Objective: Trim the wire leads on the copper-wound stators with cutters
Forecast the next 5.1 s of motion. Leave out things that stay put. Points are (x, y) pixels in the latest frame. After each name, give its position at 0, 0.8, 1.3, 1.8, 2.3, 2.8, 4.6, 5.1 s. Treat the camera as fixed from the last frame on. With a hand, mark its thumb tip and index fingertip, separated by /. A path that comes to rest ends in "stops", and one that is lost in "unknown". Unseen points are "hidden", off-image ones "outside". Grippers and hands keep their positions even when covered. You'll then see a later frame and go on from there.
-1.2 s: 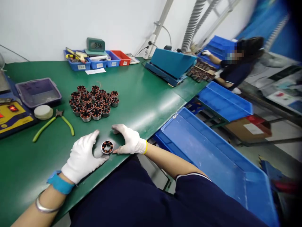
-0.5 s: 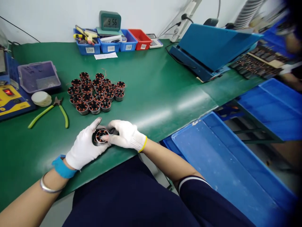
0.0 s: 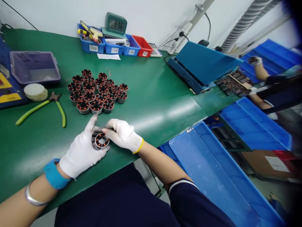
copper-wound stator: (101, 141) (97, 142) (97, 142) (98, 141) (102, 145) (103, 144) (112, 162) (113, 161)
left hand: (107, 144)/(95, 115) (99, 146)/(94, 115) (97, 148)/(97, 117) (99, 148)/(99, 120) (106, 145)/(105, 142) (106, 143)/(106, 142) (99, 170)/(95, 170) (102, 194)/(105, 184)
right hand: (104, 132)/(106, 132) (117, 131)/(118, 128) (116, 140)/(113, 135) (104, 145)/(104, 141) (111, 144)/(110, 147) (118, 143)/(116, 142) (119, 163)/(119, 161) (121, 165)/(118, 164)

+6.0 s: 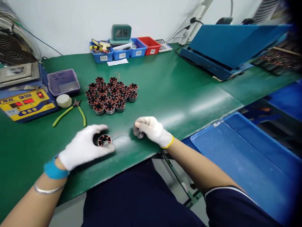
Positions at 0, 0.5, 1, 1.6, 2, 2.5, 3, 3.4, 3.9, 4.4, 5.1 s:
green-handled cutters: (74, 109) (77, 110) (102, 111) (166, 127) (166, 125) (165, 124) stops
left hand: (109, 138)/(104, 127) (72, 118)/(67, 121) (91, 135)/(81, 132) (76, 110)/(53, 93) (77, 108)/(64, 97) (78, 110)/(71, 109) (70, 107)/(66, 104) (64, 101)/(61, 99) (75, 98)/(62, 96) (70, 99)/(60, 94) (75, 110)/(64, 90)
right hand: (132, 125)/(136, 130) (137, 123)/(137, 125) (105, 148)/(118, 101) (158, 122)/(159, 114) (159, 122)/(157, 114) (159, 122)/(156, 114) (158, 122)/(155, 114) stops

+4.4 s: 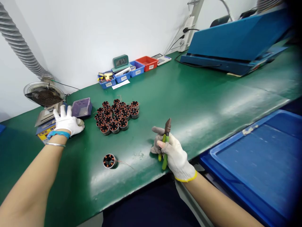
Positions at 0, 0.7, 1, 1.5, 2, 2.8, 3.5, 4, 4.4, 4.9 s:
copper-wound stator: (110, 161) (110, 161) (110, 161) (110, 161) (110, 161) (110, 161) (110, 161) (110, 161) (117, 157) (116, 158)
green-handled cutters: (166, 139) (165, 139) (165, 140) (166, 139) (165, 139) (163, 141) (160, 141) (164, 150) (139, 180) (133, 172)
small round white container: (80, 124) (82, 128) (82, 129) (81, 125) (82, 126) (34, 160) (37, 157) (41, 152) hidden hidden
left hand: (84, 124)/(77, 122) (87, 133)/(80, 118) (92, 132)/(78, 131) (83, 127)/(77, 120) (84, 130)/(82, 121) (39, 161)/(36, 159) unknown
right hand: (157, 140)/(154, 130) (156, 140)/(154, 129) (157, 140)/(154, 130) (157, 141)/(154, 130) (157, 140)/(153, 130) (154, 141)/(152, 131) (151, 143)/(150, 133) (151, 165)/(152, 143) (140, 211)/(129, 178) (125, 192)/(125, 172)

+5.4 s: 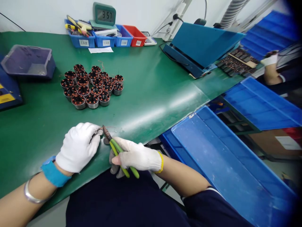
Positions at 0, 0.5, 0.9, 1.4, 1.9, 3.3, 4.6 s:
copper-wound stator: (94, 136) (87, 137) (83, 138) (142, 99) (174, 78) stops
copper-wound stator: (79, 102) (79, 102) (79, 102) (77, 104) (84, 137) (91, 139) (88, 140)
green-handled cutters: (115, 148) (116, 135) (120, 124) (120, 124) (125, 123) (129, 112) (129, 112)
left hand: (99, 132)/(98, 131) (83, 125)/(84, 116) (64, 109)/(52, 100) (85, 108)/(78, 102) (94, 137)/(84, 129) (99, 144)/(82, 113) (95, 144)/(89, 116)
right hand: (110, 163)/(108, 152) (115, 150)/(113, 139) (82, 149)/(81, 127) (141, 104)/(146, 88) (125, 136)/(119, 121) (98, 133)/(97, 125) (91, 136)/(94, 127)

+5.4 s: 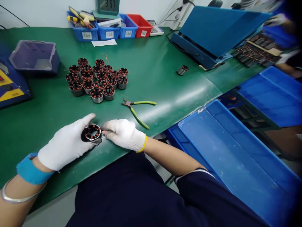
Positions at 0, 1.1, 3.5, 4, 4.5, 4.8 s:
copper-wound stator: (93, 133) (99, 136) (109, 149) (101, 154) (98, 137) (85, 134)
left hand: (98, 138)/(94, 116) (102, 137)/(103, 133) (92, 142)/(97, 155) (105, 151)/(109, 137) (103, 140)/(100, 129) (91, 136)/(89, 126)
right hand: (101, 133)/(99, 130) (117, 134)/(117, 132) (115, 157)/(122, 159) (105, 154)/(114, 156) (107, 133)/(105, 131) (135, 121)/(136, 104)

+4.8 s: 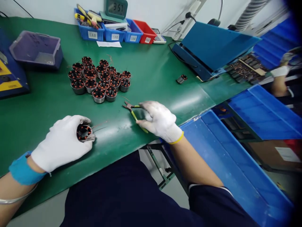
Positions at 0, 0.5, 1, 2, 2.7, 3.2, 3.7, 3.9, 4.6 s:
copper-wound stator: (84, 132) (81, 128) (82, 127) (78, 133) (161, 93) (181, 81) stops
copper-wound stator: (99, 95) (99, 95) (99, 95) (99, 95) (99, 95) (86, 120) (89, 138) stops
green-handled cutters: (135, 110) (138, 110) (115, 136) (106, 129) (106, 130) (117, 121) (120, 111) (131, 109) (131, 109)
left hand: (90, 136)/(89, 125) (90, 126)/(89, 127) (90, 125)/(90, 126) (54, 103)/(63, 100) (99, 104)/(86, 89) (95, 120)/(87, 122) (97, 142)/(82, 112) (96, 142)/(77, 107) (96, 143)/(84, 108)
right hand: (135, 123)/(137, 107) (143, 118)/(145, 112) (120, 149)/(107, 130) (108, 139)/(112, 125) (156, 95)/(164, 84) (117, 136)/(116, 127) (105, 130)/(98, 120) (88, 134)/(91, 129) (104, 126)/(106, 124)

